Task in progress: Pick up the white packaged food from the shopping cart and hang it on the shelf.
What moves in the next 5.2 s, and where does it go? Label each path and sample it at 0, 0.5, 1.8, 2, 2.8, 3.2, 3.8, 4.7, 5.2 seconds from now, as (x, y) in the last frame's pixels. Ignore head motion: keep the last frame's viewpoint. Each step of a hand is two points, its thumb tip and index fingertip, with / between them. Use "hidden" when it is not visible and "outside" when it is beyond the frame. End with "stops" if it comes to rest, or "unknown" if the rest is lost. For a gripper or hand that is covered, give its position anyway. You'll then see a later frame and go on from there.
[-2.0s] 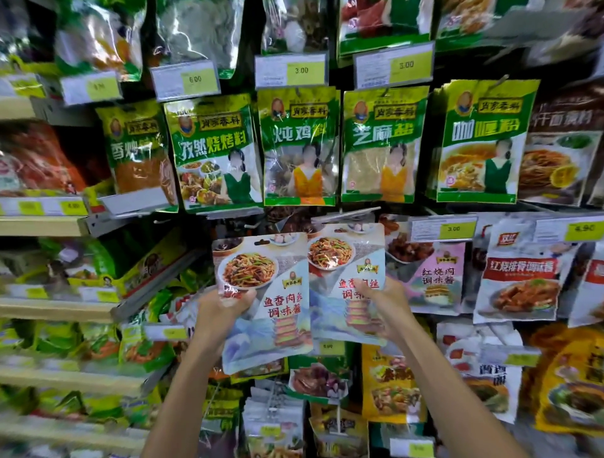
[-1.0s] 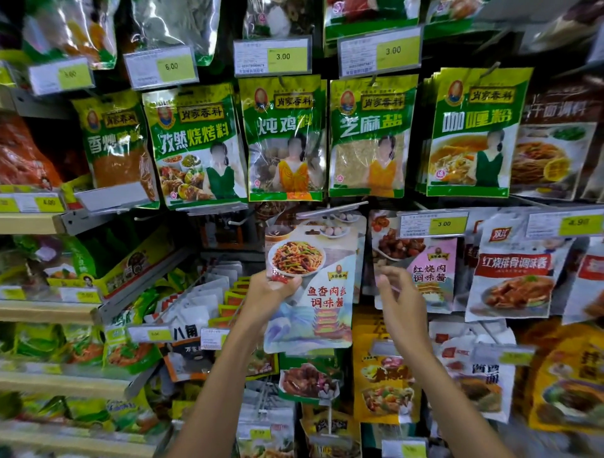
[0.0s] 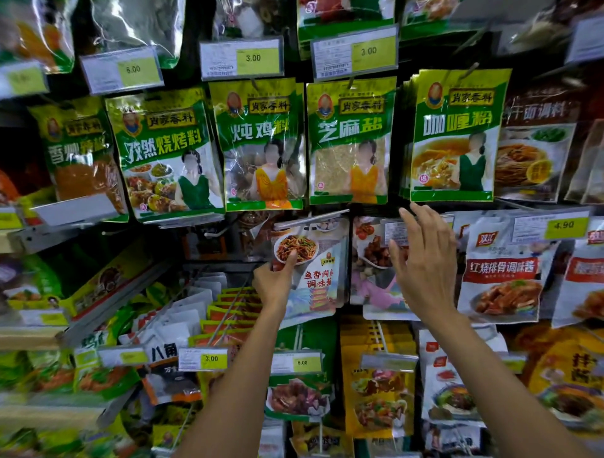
left hand: (293, 251)/(288, 273) (297, 246)/(284, 263) outside outside outside outside outside outside outside
right hand: (396, 233)/(409, 207) (400, 235)/(412, 209) outside outside outside outside outside outside outside

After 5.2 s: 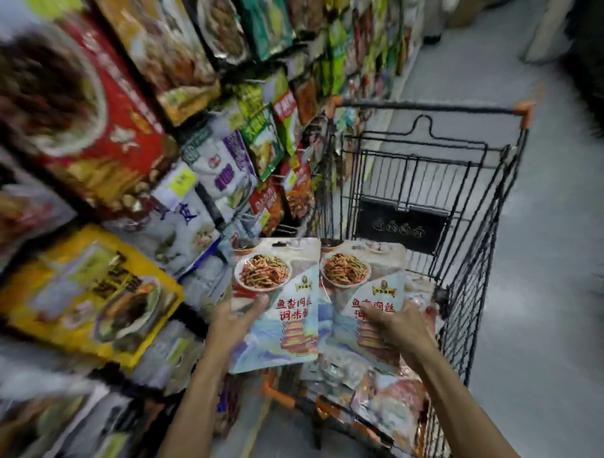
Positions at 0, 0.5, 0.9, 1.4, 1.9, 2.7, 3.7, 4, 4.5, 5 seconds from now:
white and blue sauce packet: (361, 300) outside hidden hidden hidden hidden hidden hidden hidden hidden
right hand: (360, 308)/(367, 314) (33, 370)/(60, 352) unknown

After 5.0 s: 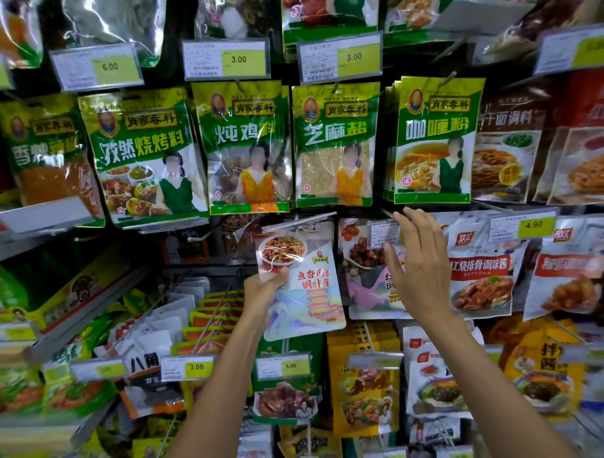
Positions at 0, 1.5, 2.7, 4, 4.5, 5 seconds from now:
white and blue sauce packet: (300, 280) hidden hidden hidden (296, 255) (296, 255)
white and blue sauce packet: hidden outside outside outside outside (452, 360)
white and blue sauce packet: hidden outside outside outside outside (324, 363)
left hand: (290, 272)/(289, 277) outside outside outside outside/(593, 359) (294, 330)/(293, 340)
right hand: (390, 239)/(401, 213) outside outside outside outside (447, 352)/(457, 368)

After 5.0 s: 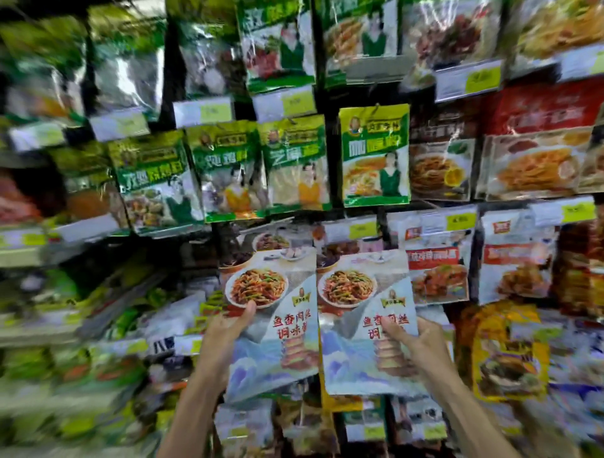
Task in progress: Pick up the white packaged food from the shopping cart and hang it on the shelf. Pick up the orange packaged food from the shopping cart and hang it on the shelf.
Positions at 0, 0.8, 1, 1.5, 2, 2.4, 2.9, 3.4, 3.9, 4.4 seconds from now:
white and blue sauce packet: (370, 322) (280, 280) (286, 275) hidden hidden hidden hidden hidden hidden hidden
white and blue sauce packet: (271, 322) (202, 295) (215, 293) (268, 285) (278, 278) (278, 272) (280, 268) (298, 272) stops
left hand: (257, 303)/(260, 312) (188, 283)/(195, 295) (206, 282)/(205, 307) (257, 272)/(265, 279) (268, 267)/(273, 280) (271, 262)/(270, 274) (270, 281)/(252, 292) (461, 383)/(467, 388) outside outside
right hand: (380, 321)/(387, 333) (291, 278)/(297, 285) (295, 274)/(296, 279) (344, 251)/(342, 242) (340, 234)/(349, 215) (343, 238)/(350, 216) (362, 257)/(370, 236) (572, 444)/(562, 434) outside outside

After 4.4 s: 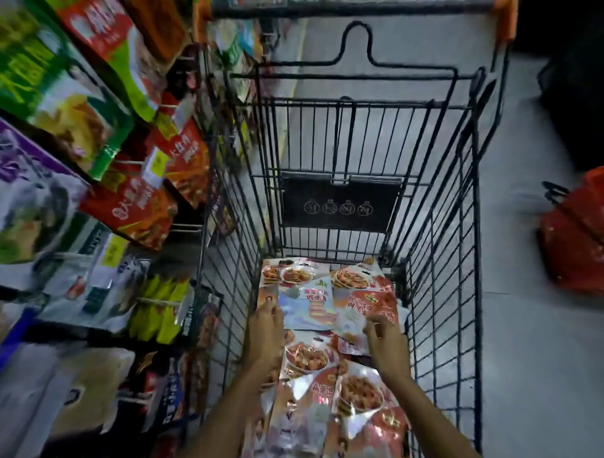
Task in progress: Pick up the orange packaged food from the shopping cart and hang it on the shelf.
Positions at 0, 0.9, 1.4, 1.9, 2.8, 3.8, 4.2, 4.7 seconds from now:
orange mapo tofu sauce packet: (365, 304) (359, 303) (372, 301) outside hidden hidden hidden hidden
left hand: (276, 305)/(280, 310) (300, 294)/(288, 289) (285, 288)/(282, 289) outside unknown
right hand: (368, 322)/(365, 320) (350, 305)/(358, 305) (368, 305)/(371, 306) outside/(311, 430) unknown

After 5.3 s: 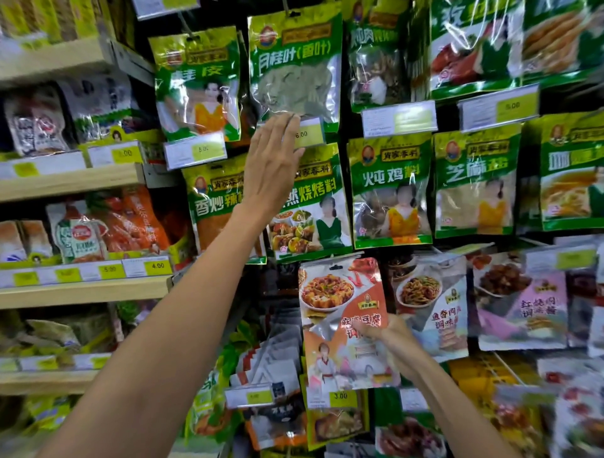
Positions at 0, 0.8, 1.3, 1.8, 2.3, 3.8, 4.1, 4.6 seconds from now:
orange mapo tofu sauce packet: (347, 324) (346, 324) (347, 306) (347, 296) (375, 308) hidden hidden hidden
left hand: (300, 147)/(290, 117) (300, 146)/(289, 118) (300, 147)/(289, 117) (305, 176)/(301, 155) (525, 444)/(540, 457) outside outside outside
right hand: (349, 323)/(351, 320) (347, 323)/(352, 318) (351, 298)/(357, 299) (369, 314)/(375, 305) outside unknown

